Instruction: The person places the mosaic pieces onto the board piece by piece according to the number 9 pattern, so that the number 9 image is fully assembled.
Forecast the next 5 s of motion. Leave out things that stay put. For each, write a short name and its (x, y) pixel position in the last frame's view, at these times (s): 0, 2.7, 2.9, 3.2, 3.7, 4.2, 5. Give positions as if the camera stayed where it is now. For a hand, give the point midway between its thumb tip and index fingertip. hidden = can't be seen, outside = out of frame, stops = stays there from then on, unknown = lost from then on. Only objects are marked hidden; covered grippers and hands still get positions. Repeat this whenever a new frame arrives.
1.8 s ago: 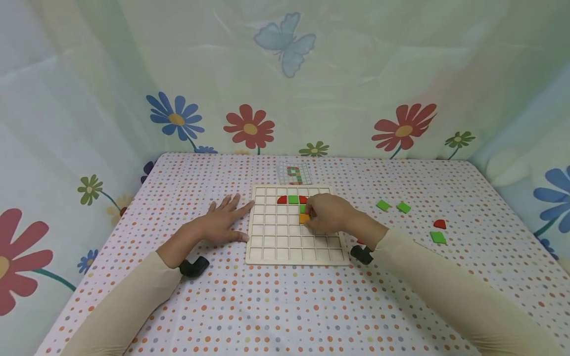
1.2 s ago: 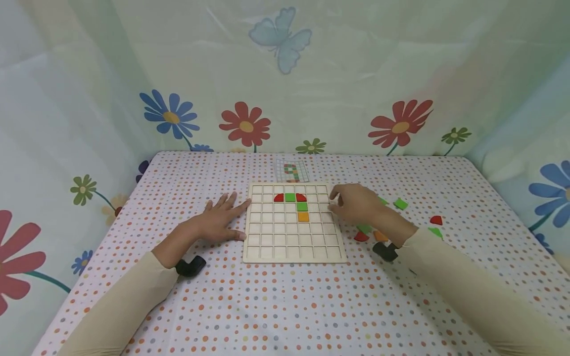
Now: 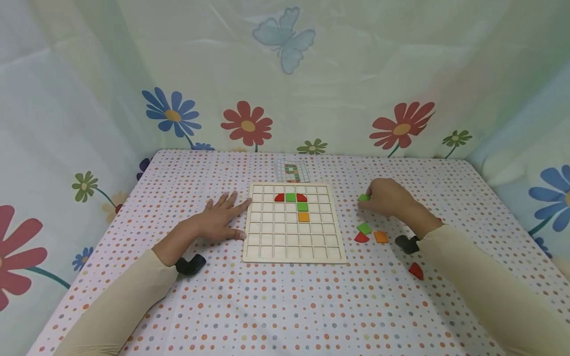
green square tile: (363, 199) (292, 216) stops
right hand: (377, 205) (441, 219) (435, 224) (405, 236) unknown

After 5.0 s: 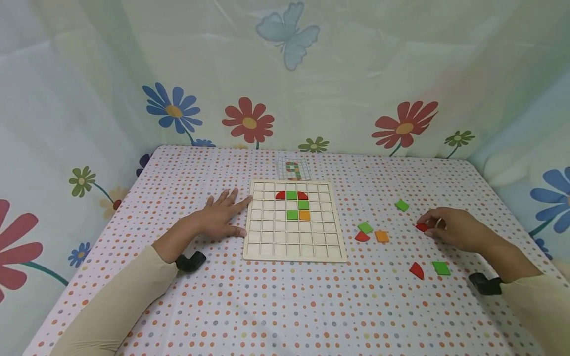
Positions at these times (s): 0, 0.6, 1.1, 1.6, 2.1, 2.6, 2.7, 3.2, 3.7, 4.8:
red quarter-circle tile: (422, 227) (430, 227) (422, 225) (394, 227) (383, 220) (317, 211) (304, 211) (278, 216) stops
right hand: (435, 229) (438, 233) (432, 226) (405, 228) (395, 222) (330, 213) (316, 212) (290, 215) (290, 209) (358, 216)

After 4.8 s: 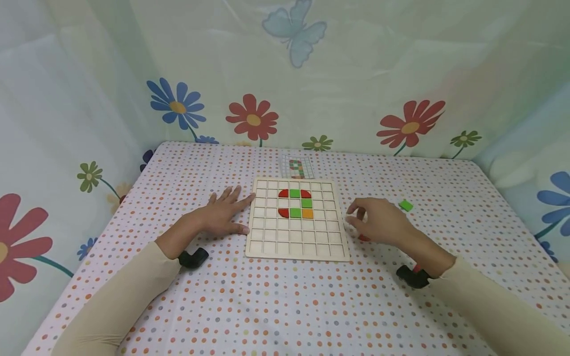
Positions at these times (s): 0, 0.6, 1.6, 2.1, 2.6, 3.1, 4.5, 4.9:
green square tile: (406, 205) (407, 205) (330, 199) (285, 202) stops
right hand: (362, 216) (424, 208) (346, 203) (299, 205) (300, 203) (300, 210) (376, 224) (382, 227)

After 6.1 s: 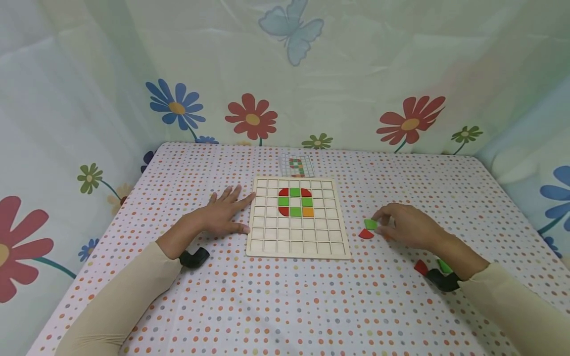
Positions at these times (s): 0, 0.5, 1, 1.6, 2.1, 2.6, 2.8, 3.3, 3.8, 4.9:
green square tile: (371, 224) (346, 215) (308, 223) stops
green square tile: (444, 266) hidden hidden hidden hidden hidden hidden hidden (447, 265) (388, 241)
right hand: (389, 225) (364, 219) (324, 225) (323, 223) (325, 225) (351, 228) (384, 235) (446, 259) (461, 268) (404, 248)

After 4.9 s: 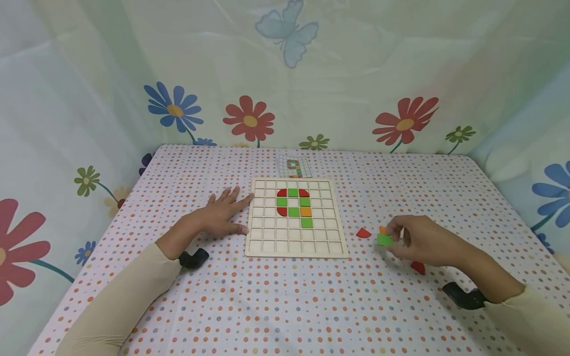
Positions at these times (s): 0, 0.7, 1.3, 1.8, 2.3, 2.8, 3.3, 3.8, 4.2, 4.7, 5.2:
green square tile: (385, 239) (310, 232) stops
red quarter-circle tile: (418, 267) (418, 267) (418, 267) (418, 267) (418, 267) (418, 267) (417, 264) (418, 262) (416, 262) (413, 262) (382, 255)
right hand: (400, 246) (326, 234) (325, 235) (373, 232) (399, 235) (407, 241) (424, 266) (432, 265) (429, 264) (425, 267) (395, 261)

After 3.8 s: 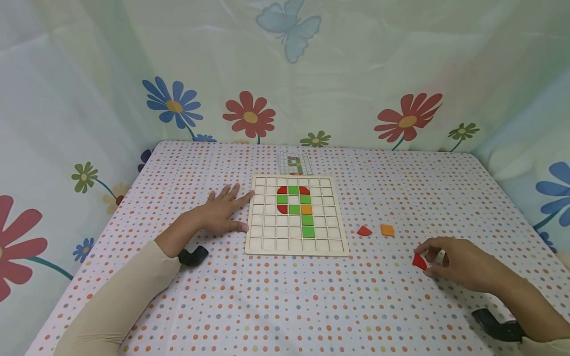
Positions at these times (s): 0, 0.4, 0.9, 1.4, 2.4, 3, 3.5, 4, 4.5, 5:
red quarter-circle tile: (419, 261) (418, 261) (415, 260) (384, 254) (314, 242) (310, 243) stops
right hand: (434, 264) (431, 263) (427, 266) (397, 260) (329, 248) (325, 248) (328, 246) (390, 228) (400, 233) (399, 236)

